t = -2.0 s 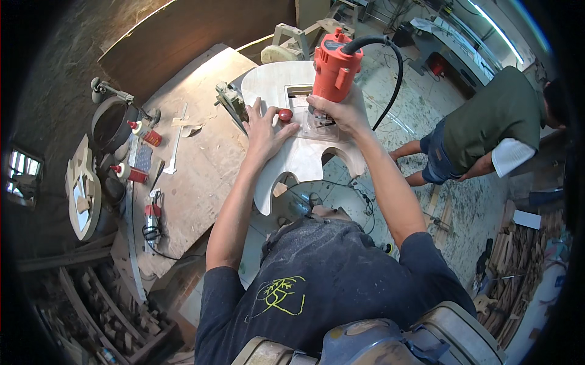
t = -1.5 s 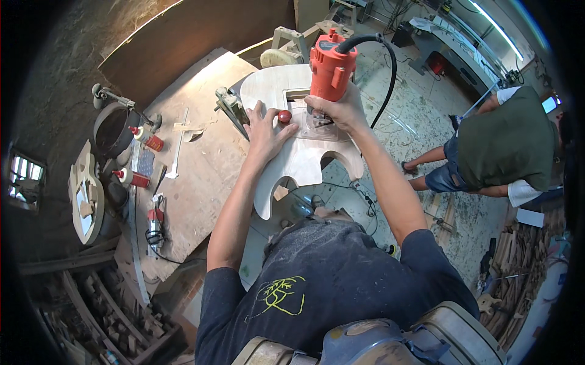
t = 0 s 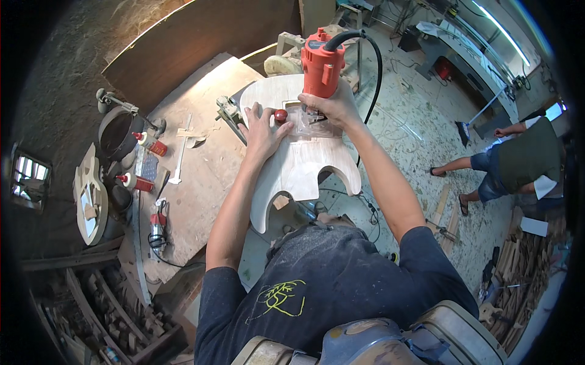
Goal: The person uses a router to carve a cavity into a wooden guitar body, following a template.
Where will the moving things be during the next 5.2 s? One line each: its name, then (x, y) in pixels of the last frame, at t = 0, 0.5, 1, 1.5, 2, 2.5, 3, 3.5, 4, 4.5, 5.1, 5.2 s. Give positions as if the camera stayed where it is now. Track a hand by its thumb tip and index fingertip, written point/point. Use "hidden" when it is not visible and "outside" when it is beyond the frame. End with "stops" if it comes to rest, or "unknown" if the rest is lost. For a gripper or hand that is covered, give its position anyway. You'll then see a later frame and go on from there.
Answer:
orange trim router with clear base and red knob: (320, 80) (319, 77) (317, 72) (317, 69) (315, 68) (312, 66) (309, 65) (306, 66) (310, 66) stops
left hand: (292, 126)/(276, 113) (292, 121)/(275, 109) (291, 117)/(273, 103) (290, 113)/(272, 99) (290, 111)/(271, 98) (288, 109)/(267, 98) (285, 109)/(265, 99) (285, 110)/(265, 99) (287, 111)/(264, 100) stops
right hand: (301, 97)/(308, 84) (300, 91)/(307, 81) (300, 86)/(308, 74) (299, 83)/(306, 70) (298, 80)/(306, 71) (296, 78)/(304, 69) (293, 77)/(302, 67) (291, 78)/(298, 65) (296, 77)/(303, 64) (296, 80)/(302, 61) (297, 79)/(305, 70) (297, 79)/(305, 70)

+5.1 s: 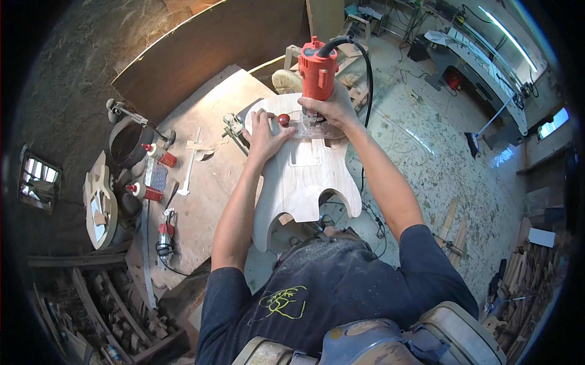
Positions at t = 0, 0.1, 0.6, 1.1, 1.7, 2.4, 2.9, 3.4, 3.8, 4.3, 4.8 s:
orange trim router with clear base and red knob: (317, 86) (318, 86) (320, 87) (321, 89) (322, 91) (324, 95) (326, 98) (327, 102) (412, 78) (441, 112) (402, 85)
left hand: (294, 131)/(271, 116) (294, 131)/(272, 116) (295, 133)/(273, 116) (296, 136)/(274, 116) (297, 139)/(273, 115) (297, 143)/(273, 112) (297, 147)/(275, 110) (292, 151)/(276, 111) (270, 128)/(275, 122) (305, 152)/(312, 140) (245, 137)/(239, 128)
right hand: (301, 100)/(309, 89) (301, 100)/(309, 90) (302, 102)/(310, 93) (302, 105)/(310, 90) (303, 107)/(312, 94) (303, 113)/(312, 98) (303, 118)/(313, 99) (305, 120)/(314, 105) (388, 78)/(396, 64) (425, 104)/(437, 91) (379, 90)/(384, 73)

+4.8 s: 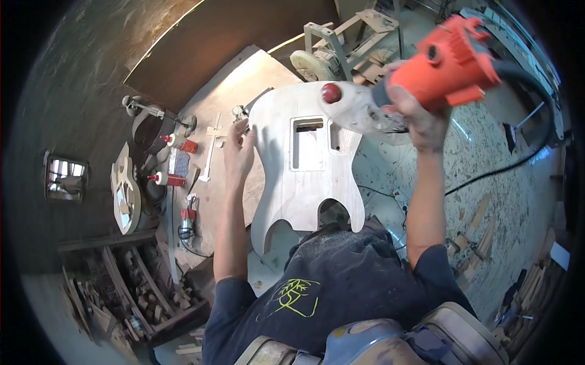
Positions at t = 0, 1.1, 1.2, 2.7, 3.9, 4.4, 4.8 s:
orange trim router with clear base and red knob: (422, 82) (318, 74) (319, 74) (318, 72) (298, 74) (290, 75) (285, 75)
left hand: (253, 132)/(248, 121) (300, 127)/(288, 111) (300, 128)/(289, 112) (299, 123)/(287, 110) (283, 125)/(274, 112) (276, 126)/(268, 113) (273, 125)/(265, 114)
right hand: (391, 89)/(400, 65) (298, 97)/(307, 80) (299, 97)/(308, 80) (299, 95)/(308, 78) (282, 97)/(288, 79) (274, 98)/(281, 79) (268, 102)/(272, 74)

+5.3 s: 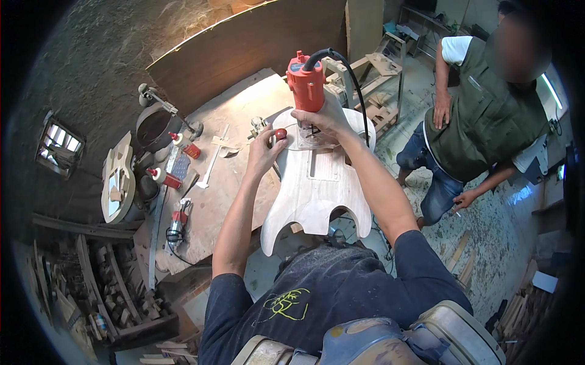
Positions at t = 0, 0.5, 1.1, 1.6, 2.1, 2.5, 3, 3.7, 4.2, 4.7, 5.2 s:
right hand: (295, 114)/(301, 95) (301, 114)/(307, 95) (297, 114)/(304, 95) (295, 115)/(301, 95) (293, 116)/(299, 96) (294, 118)/(300, 97) (293, 118)/(301, 107) (296, 114)/(302, 99) (295, 117)/(301, 99) (295, 118)/(302, 107) (295, 122)/(303, 107)

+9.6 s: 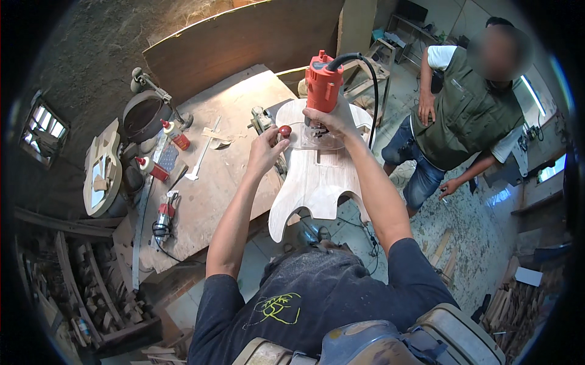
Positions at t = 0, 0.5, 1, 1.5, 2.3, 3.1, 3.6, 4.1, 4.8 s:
orange trim router with clear base and red knob: (322, 96) (321, 97) (322, 99) (322, 102) (323, 106) (323, 108) (324, 109) (323, 114) (324, 118)
left hand: (288, 144)/(282, 133) (287, 144)/(282, 133) (287, 146)/(281, 133) (286, 147)/(281, 136) (286, 153)/(281, 139) (286, 154)/(282, 142) (285, 156)/(280, 143) (284, 161)/(280, 146) (285, 166)/(280, 150)
right hand: (305, 111)/(311, 99) (304, 114)/(311, 97) (305, 117)/(311, 102) (305, 118)/(310, 105) (305, 123)/(310, 111) (304, 126)/(310, 112) (305, 129)/(311, 112) (304, 132)/(311, 118) (304, 140)/(311, 118)

